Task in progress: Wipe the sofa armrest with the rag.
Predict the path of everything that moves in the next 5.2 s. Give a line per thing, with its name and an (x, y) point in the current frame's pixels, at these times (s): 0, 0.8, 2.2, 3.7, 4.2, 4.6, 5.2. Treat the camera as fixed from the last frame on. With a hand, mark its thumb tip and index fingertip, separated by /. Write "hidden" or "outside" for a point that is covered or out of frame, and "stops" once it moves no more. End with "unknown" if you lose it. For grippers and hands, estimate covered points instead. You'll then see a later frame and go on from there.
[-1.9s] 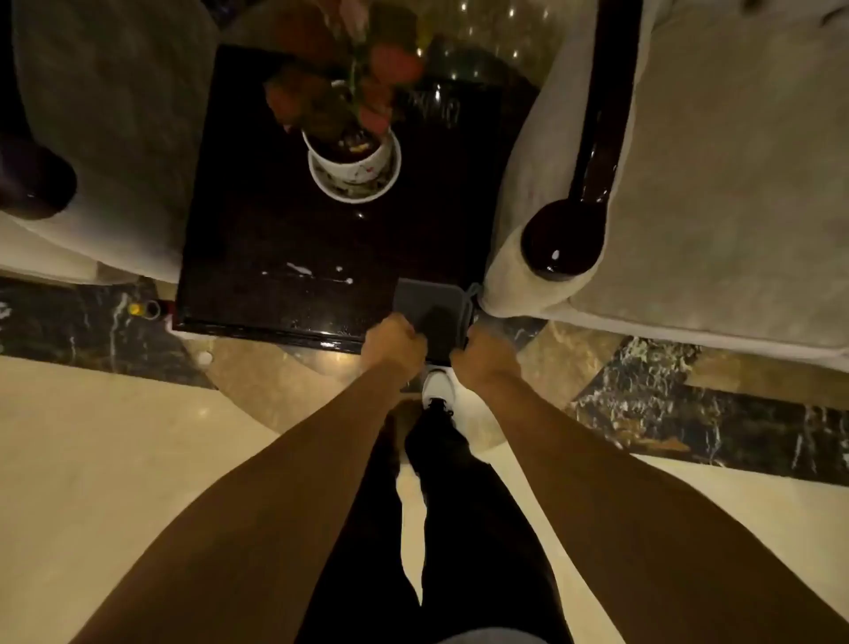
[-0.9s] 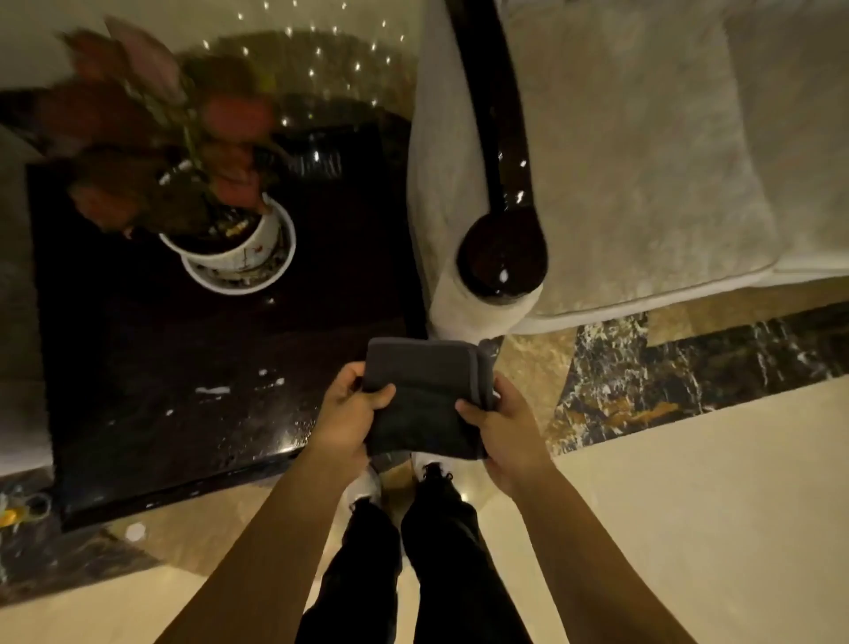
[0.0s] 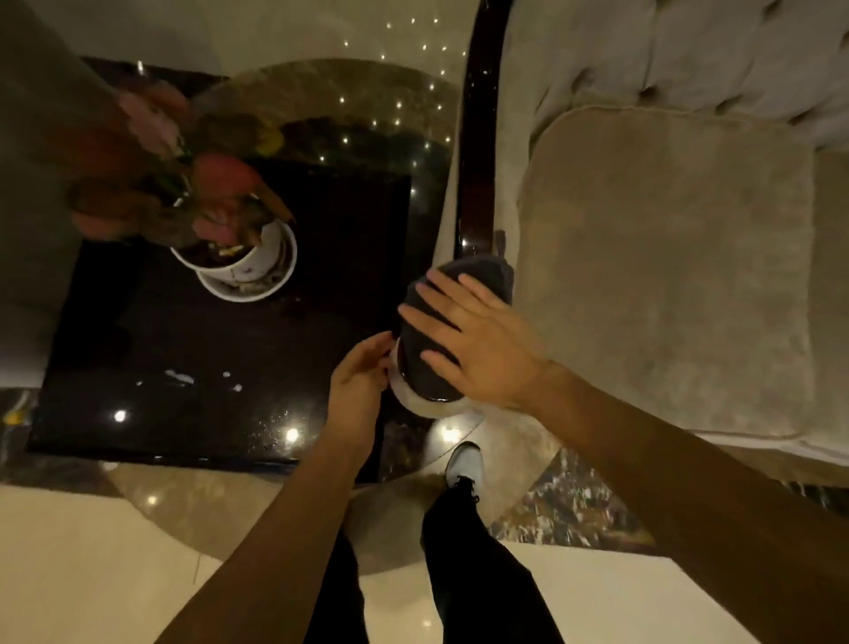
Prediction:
dark gray rag: (454, 312) (440, 337) (469, 236) outside outside outside outside
left hand: (389, 371)/(398, 336) (455, 400)/(416, 367) (486, 326)/(440, 309) (513, 23)/(479, 23) (514, 11)/(484, 18) (512, 15)/(478, 23) outside
right hand: (426, 351)/(408, 307) (398, 367)/(392, 317) (433, 287)/(432, 246) outside outside outside outside

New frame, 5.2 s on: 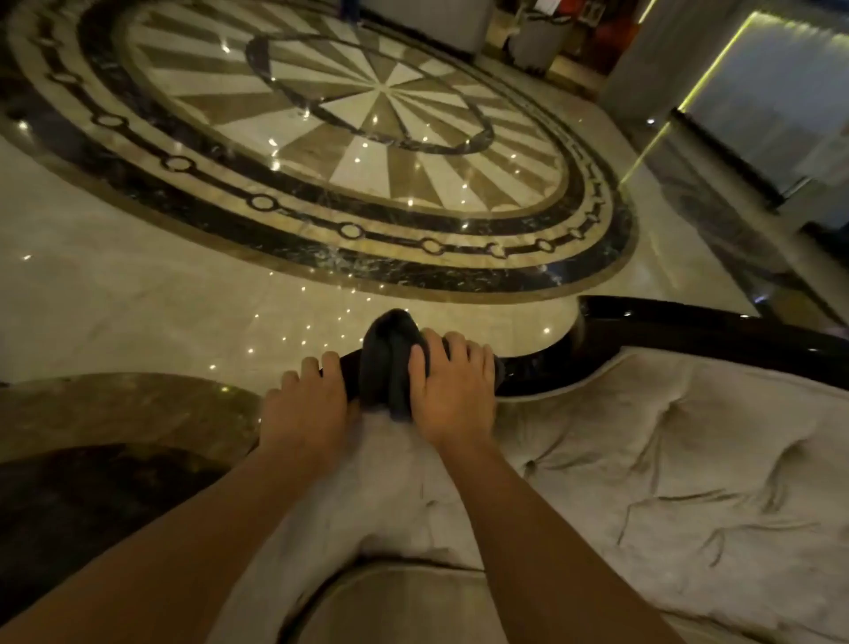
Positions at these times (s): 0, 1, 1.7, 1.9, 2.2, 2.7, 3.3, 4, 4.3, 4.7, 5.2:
dark gray rag: (409, 364) (607, 328) (844, 389) outside outside outside outside outside outside outside outside
left hand: (350, 393)/(333, 369) (448, 387)/(446, 331) (796, 307)/(741, 313) (756, 295)/(699, 296) (758, 311)/(714, 316) (727, 330)/(713, 312) outside outside outside outside outside
right hand: (420, 349)/(426, 335) (676, 312)/(659, 313) (842, 317)/(782, 321) outside outside/(819, 353) outside outside outside outside outside outside

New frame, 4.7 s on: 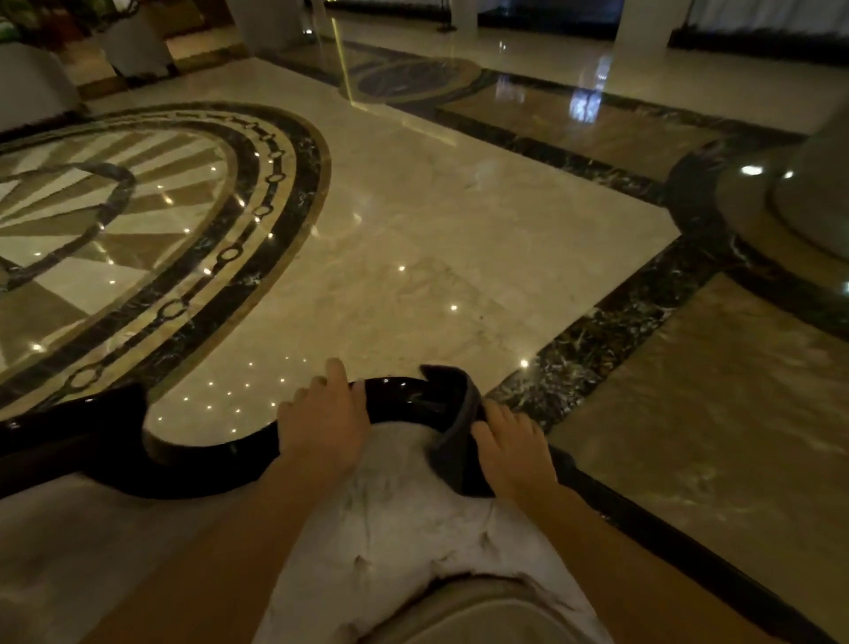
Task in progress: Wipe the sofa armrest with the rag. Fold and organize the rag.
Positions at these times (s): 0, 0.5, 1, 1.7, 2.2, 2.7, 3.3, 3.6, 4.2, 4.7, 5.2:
dark gray rag: (467, 438) (543, 475) outside outside outside outside outside outside hidden hidden hidden
left hand: (360, 389)/(346, 386) (384, 374)/(362, 382) (667, 511)/(622, 499) (816, 593)/(784, 621) outside outside outside outside unknown
right hand: (476, 422)/(472, 404) (505, 454)/(507, 425) outside/(737, 624) outside outside outside outside unknown

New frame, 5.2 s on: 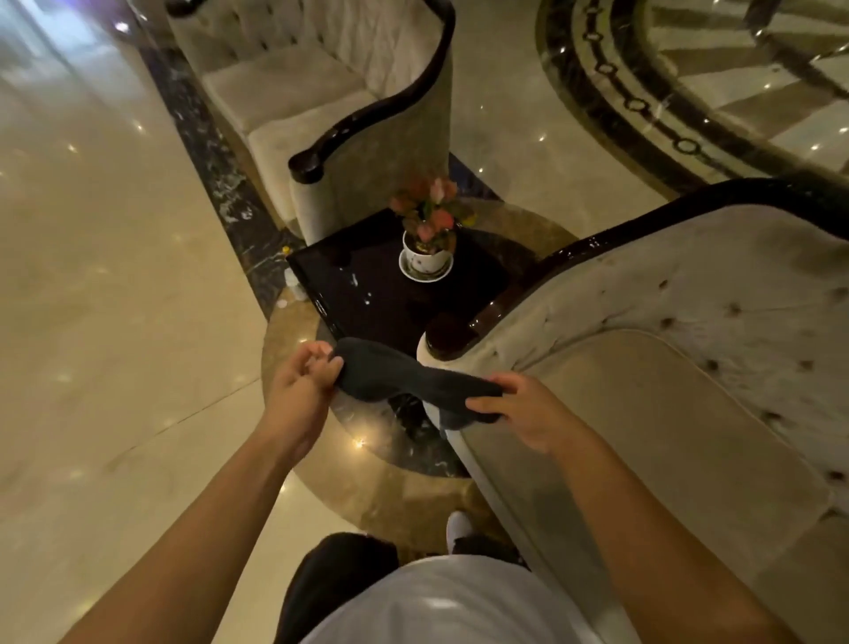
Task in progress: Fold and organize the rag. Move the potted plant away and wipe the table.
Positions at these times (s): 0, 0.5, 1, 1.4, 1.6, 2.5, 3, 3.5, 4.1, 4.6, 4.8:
dark gray rag: (411, 381) (301, 288) (291, 284) (331, 266) (347, 270) (320, 278) (349, 298) (385, 324) (433, 322) (430, 313) (474, 291)
left hand: (339, 366)/(340, 363) (247, 264)/(252, 241) (273, 237)/(293, 232) (320, 230)/(331, 235) (328, 238)/(339, 243) (314, 237)/(310, 245) (322, 309)/(344, 302) (342, 323)/(350, 321) (405, 268)/(403, 276) (407, 273)/(409, 272) (410, 266)/(411, 264)
right hand: (466, 408)/(468, 393) (372, 301)/(375, 311) (320, 320)/(325, 330) (365, 281)/(359, 292) (380, 299)/(378, 303) (362, 285)/(356, 296) (370, 300)/(374, 300) (382, 335)/(387, 333) (423, 313)/(444, 307) (416, 305)/(432, 292) (464, 277)/(485, 275)

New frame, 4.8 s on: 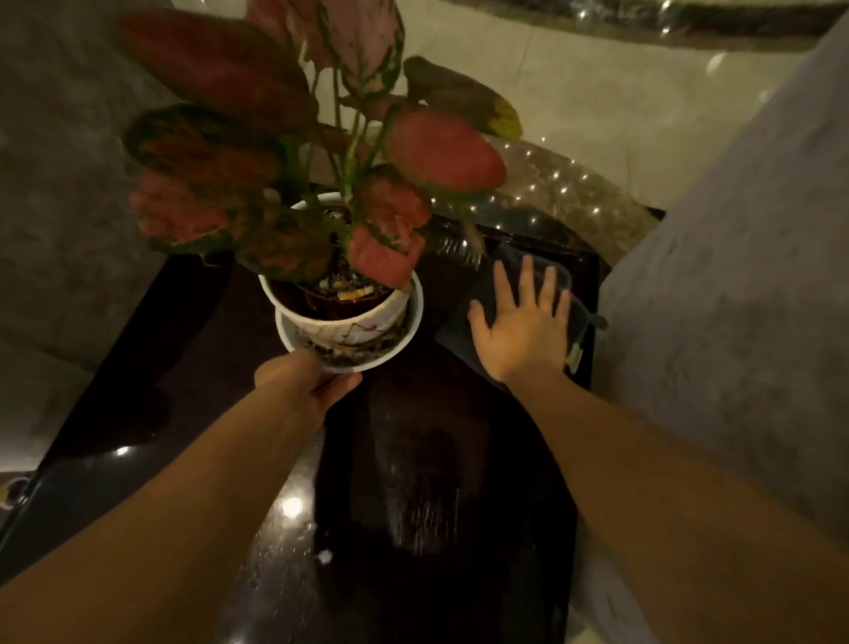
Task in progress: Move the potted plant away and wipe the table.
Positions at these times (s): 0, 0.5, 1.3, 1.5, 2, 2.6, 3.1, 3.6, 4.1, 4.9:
dark gray rag: (515, 319) (441, 322) (464, 330) (425, 397) (303, 380) (426, 472) (488, 608) (257, 475) (341, 563) (237, 400)
red-leaved plant in white pot with saucer: (340, 289) (266, 232) (238, 233) (227, 237) (120, 288) (228, 290) (346, 351) (211, 361) stops
left hand: (340, 361)/(334, 350) (281, 311)/(276, 309) (264, 318)/(258, 312) (247, 318)/(247, 309) (154, 363)/(168, 348) (241, 354)/(250, 335) (334, 396)/(338, 377) (118, 605)/(81, 484) (110, 599)/(76, 477) (165, 565)/(129, 495)
right hand: (478, 304)/(506, 269) (406, 339)/(395, 292) (424, 306)/(464, 279) (389, 421)/(375, 364) (236, 388)/(268, 336) (392, 438)/(445, 411) (465, 569)/(520, 538) (209, 456)/(265, 408) (294, 551)/(330, 487) (193, 422)/(202, 366)

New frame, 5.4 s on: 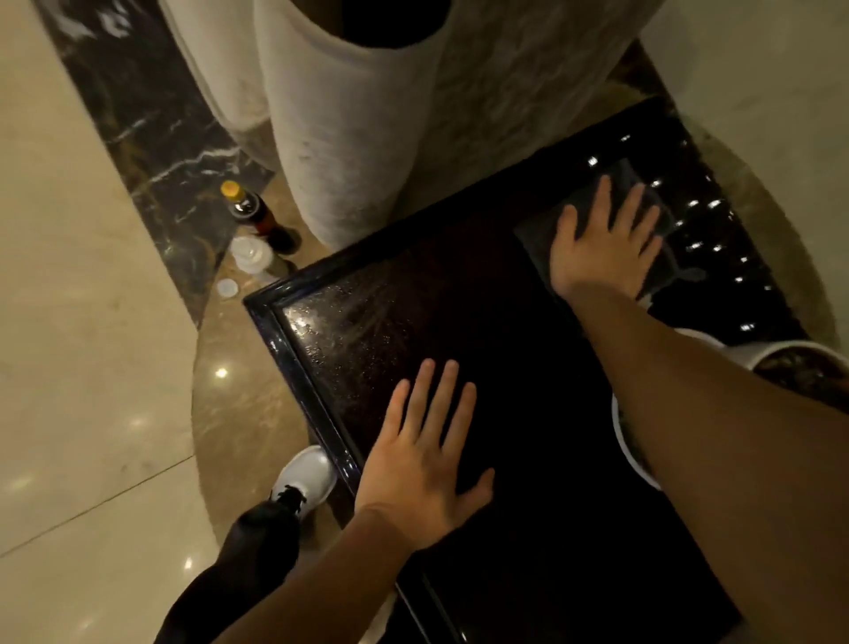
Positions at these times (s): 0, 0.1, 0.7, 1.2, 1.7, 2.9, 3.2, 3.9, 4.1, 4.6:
dark gray rag: (597, 239) (553, 250) (461, 278) (518, 263) (611, 221) outside outside outside outside outside
left hand: (489, 465)/(463, 384) (489, 465)/(463, 383) (484, 467)/(457, 383) (484, 471)/(455, 388) (483, 465)/(457, 381) outside outside outside (555, 584)/(558, 535) outside/(568, 640)
right hand: (567, 212)/(606, 185) (527, 210)/(574, 187) (419, 294)/(400, 244) (468, 263)/(486, 207) (589, 168)/(641, 164) outside outside outside outside outside

